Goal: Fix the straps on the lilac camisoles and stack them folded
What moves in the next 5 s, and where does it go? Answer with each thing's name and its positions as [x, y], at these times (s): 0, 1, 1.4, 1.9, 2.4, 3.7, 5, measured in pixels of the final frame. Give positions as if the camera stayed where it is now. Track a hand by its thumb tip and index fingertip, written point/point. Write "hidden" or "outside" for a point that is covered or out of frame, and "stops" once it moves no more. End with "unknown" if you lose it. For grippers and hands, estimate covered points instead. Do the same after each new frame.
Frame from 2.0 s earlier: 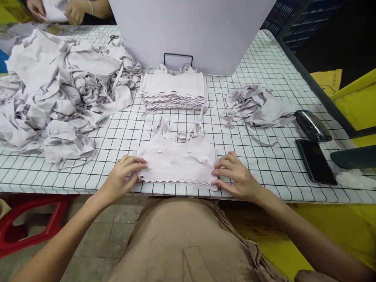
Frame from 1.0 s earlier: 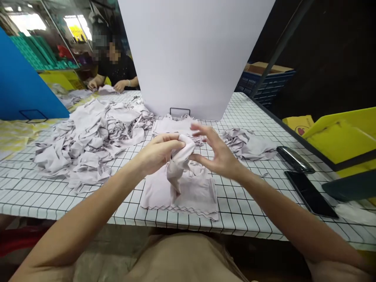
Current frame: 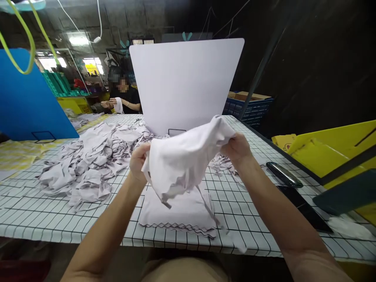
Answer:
lilac camisole: [183, 159] [167, 145] [188, 155] [179, 144] [178, 122] [176, 203] [180, 209]
left hand: [153, 140]/[157, 151] [155, 129]/[159, 131] [173, 127]/[176, 126] [152, 115]/[149, 121] unknown
right hand: [221, 127]/[217, 128] [181, 123]/[179, 126] [165, 136]/[170, 131] [208, 131]/[213, 138] [207, 114]/[211, 116] [206, 222]/[204, 215] [165, 172]/[160, 172]

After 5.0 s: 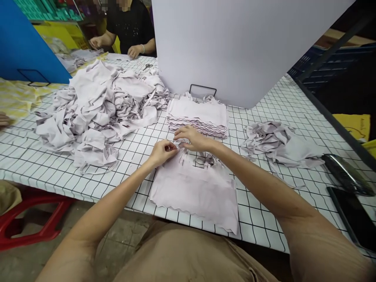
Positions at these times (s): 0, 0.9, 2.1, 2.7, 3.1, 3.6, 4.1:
lilac camisole: [196, 190] [195, 191] [194, 192] [196, 195] stops
left hand: [177, 150]/[175, 151] [175, 152]/[175, 154] [169, 152]/[169, 152] [171, 153]/[172, 154] [170, 151]/[171, 153] [167, 149]/[169, 150] [173, 166]/[177, 165]
right hand: [181, 145]/[175, 144] [179, 154]/[182, 155] [204, 159]/[193, 158] [169, 160]/[175, 160] [166, 170]/[174, 159] [164, 187]/[174, 184] [173, 157]/[173, 161]

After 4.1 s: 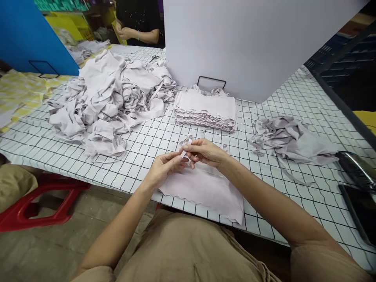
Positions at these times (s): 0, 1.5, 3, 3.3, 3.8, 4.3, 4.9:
lilac camisole: [203, 186] [206, 184] [205, 186] [205, 181] [204, 181] [203, 182] [214, 184]
left hand: [181, 156]/[185, 156] [190, 170]/[187, 168] [191, 169]/[189, 173] [191, 170]/[188, 171] [185, 165]/[183, 158] [210, 145]/[207, 146] [243, 141]/[237, 147]
right hand: [182, 147]/[181, 152] [196, 161]/[195, 162] [193, 165]/[194, 173] [190, 154]/[199, 157] [200, 126]/[197, 127] [210, 143]/[213, 145] [239, 144]/[229, 153]

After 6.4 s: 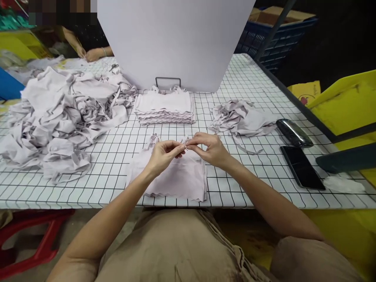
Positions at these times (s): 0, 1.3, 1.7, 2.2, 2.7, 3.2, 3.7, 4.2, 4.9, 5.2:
lilac camisole: [170, 175] [164, 172] [163, 172] [164, 173] [163, 173] [163, 172] [163, 172] [164, 173] [166, 173] [169, 173]
left hand: [186, 148]/[185, 151] [183, 167]/[181, 170] [182, 167]/[182, 171] [182, 167]/[182, 171] [183, 167]/[183, 171] [183, 167]/[183, 171] [183, 167]/[182, 172] [184, 168]/[183, 174] [182, 167]/[183, 165] [172, 173]/[175, 157]
right hand: [187, 146]/[185, 149] [184, 164]/[184, 167] [184, 165]/[184, 167] [184, 165]/[183, 167] [186, 166]/[185, 169] [185, 166]/[185, 168] [185, 167]/[185, 169] [187, 167]/[187, 172] [182, 129]/[186, 135] [183, 161]/[178, 146]

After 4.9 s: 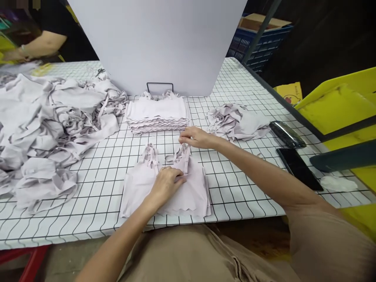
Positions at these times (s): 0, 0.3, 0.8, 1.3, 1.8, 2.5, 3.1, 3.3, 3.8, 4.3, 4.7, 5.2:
lilac camisole: [248, 124] [248, 124] [248, 124] [248, 124] [248, 124] [250, 126] [184, 99] [161, 103] [137, 115] [131, 135] [132, 115] [147, 128]
left hand: [182, 178]/[183, 177] [172, 188]/[175, 171] [136, 177]/[128, 169] [128, 173]/[125, 176] [145, 196]/[142, 174] [162, 166]/[162, 153] [165, 96]/[166, 105] [92, 77]/[117, 95] [66, 108]/[75, 115] [93, 78]/[102, 94] [74, 58]/[80, 71] [50, 43]/[80, 78]
right hand: [179, 138]/[183, 144] [183, 174]/[176, 157] [203, 177]/[211, 180] [199, 171]/[205, 176] [197, 193]/[195, 171] [315, 73]/[309, 76] outside [203, 25]/[206, 30] [161, 66]/[165, 69] [114, 111]/[117, 112] [137, 75]/[150, 107] [76, 89]/[103, 100]

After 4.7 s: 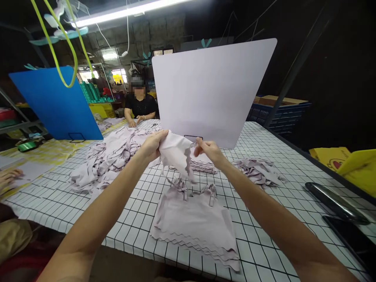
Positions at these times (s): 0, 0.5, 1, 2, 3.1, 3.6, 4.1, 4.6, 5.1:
lilac camisole: [177, 154] [186, 164] [191, 157] [214, 158] [184, 160] [203, 152] [197, 122] [193, 178] [196, 213]
left hand: [171, 130]/[169, 133] [169, 127]/[168, 135] [183, 138]/[184, 148] [200, 138]/[201, 135] [175, 147]/[171, 148] [169, 165]/[168, 164] [163, 111]/[160, 109] [164, 179]/[164, 179] [157, 218]/[163, 219]
right hand: [194, 137]/[194, 151] [174, 142]/[178, 146] [200, 115]/[203, 121] [202, 128]/[200, 131] [188, 142]/[190, 143] [221, 113]/[227, 115] [226, 115]/[230, 109] [223, 183]/[226, 184] [239, 235]/[232, 237]

